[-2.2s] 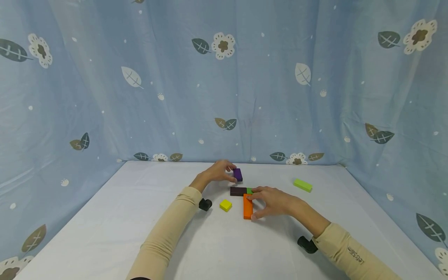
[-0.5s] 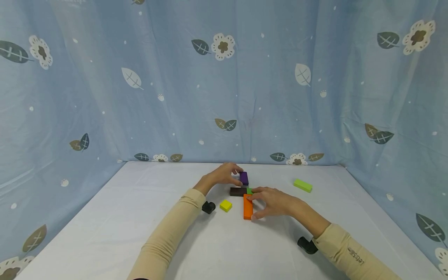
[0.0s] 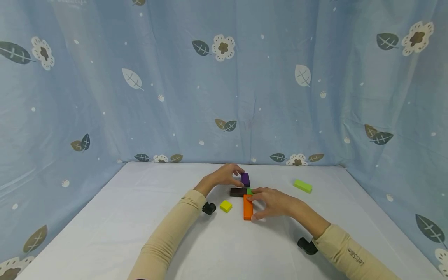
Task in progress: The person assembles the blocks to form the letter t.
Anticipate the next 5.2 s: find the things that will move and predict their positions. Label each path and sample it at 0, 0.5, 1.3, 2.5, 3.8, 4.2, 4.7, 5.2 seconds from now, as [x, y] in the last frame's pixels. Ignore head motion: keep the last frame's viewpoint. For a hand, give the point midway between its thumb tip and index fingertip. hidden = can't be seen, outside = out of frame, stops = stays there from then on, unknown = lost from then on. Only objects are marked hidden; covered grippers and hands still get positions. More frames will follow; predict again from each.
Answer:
left hand: [243, 181] [244, 181] [244, 182] [246, 186] [243, 187] [245, 189] [244, 198] [246, 201]

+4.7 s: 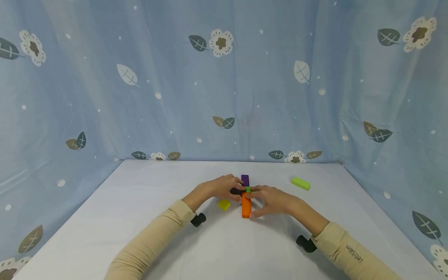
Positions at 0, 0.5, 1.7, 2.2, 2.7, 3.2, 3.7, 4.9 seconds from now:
right hand: [247, 208] [247, 208] [245, 207] [231, 205] [227, 208] stops

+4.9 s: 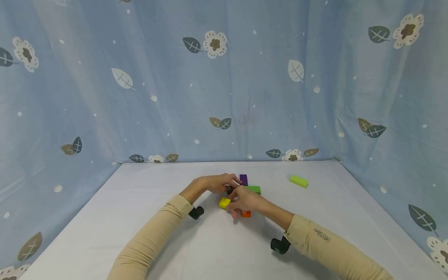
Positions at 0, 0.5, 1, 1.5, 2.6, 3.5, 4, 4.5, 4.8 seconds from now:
small yellow block: [225, 203] [228, 204] [235, 206] [241, 209] [253, 223] stops
right hand: [226, 207] [230, 208] [238, 210] [245, 214] [256, 228] [255, 230] [254, 229] [257, 224] [270, 205]

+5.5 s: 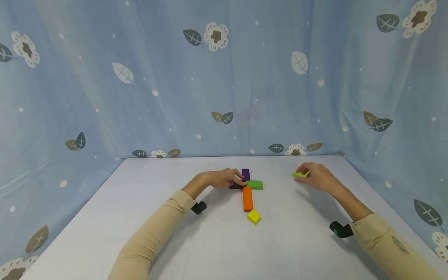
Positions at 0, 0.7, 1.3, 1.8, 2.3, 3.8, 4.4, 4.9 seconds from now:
lime green block: [302, 176] [302, 176] [301, 177] [301, 176] [301, 176] [297, 176] [288, 181] [281, 188]
right hand: [297, 177] [302, 171] [300, 174] [300, 174] [300, 174] [295, 175] [287, 182] [279, 190]

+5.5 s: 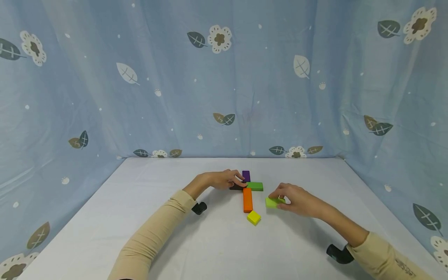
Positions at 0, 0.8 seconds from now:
lime green block: [275, 202] [272, 219]
right hand: [273, 206] [269, 221]

